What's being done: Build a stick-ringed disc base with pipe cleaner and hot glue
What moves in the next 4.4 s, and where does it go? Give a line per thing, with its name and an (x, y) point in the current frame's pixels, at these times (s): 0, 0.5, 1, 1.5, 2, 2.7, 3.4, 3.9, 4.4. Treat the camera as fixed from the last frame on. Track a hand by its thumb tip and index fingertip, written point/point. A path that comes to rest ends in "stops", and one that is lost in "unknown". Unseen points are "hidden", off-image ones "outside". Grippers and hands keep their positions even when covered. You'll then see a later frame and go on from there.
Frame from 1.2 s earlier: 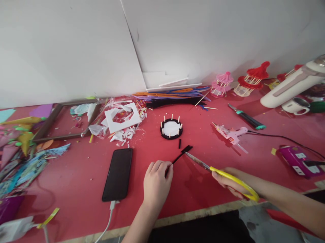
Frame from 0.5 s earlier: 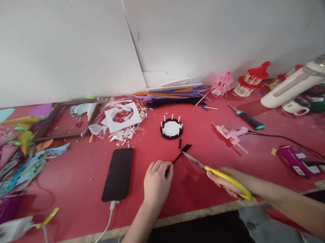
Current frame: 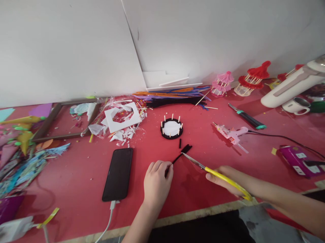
yellow-handled scissors: (211, 171) (213, 169) (210, 167) (216, 174) (222, 175) (220, 171) (222, 174) stops
long black pipe cleaner: (174, 161) (171, 163) (172, 165) (174, 167) (182, 180) stops
left hand: (169, 166)/(171, 166) (167, 167)/(168, 169) (166, 168)/(168, 170) (172, 166)/(174, 168) (176, 160)/(175, 158) (177, 156)/(176, 152) (167, 159)/(162, 151) (169, 160)/(162, 153) (171, 161)/(165, 156)
right hand: (203, 175)/(224, 184) (208, 175)/(225, 179) (205, 175)/(221, 176) (212, 176)/(228, 186) (218, 181)/(234, 185) (214, 174)/(232, 182) (214, 179)/(234, 187) (215, 179)/(233, 186) (214, 183)/(232, 186)

